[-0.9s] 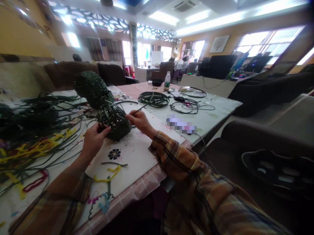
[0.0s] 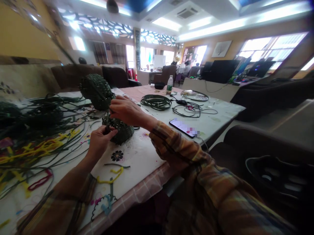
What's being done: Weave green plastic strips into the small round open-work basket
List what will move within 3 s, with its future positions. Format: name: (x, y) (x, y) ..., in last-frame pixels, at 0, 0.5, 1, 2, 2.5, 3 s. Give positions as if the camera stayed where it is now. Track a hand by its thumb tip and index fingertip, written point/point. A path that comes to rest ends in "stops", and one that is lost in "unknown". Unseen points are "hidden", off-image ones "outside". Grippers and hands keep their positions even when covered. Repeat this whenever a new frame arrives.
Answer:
long green plastic strip: (111, 104) (116, 88) (127, 79) (91, 78) (120, 87) (98, 84)
right hand: (109, 112)/(114, 115) (117, 105)/(115, 103) (120, 104)/(122, 107) (107, 109)/(113, 116) (120, 100)/(123, 104) (115, 111)/(119, 117)

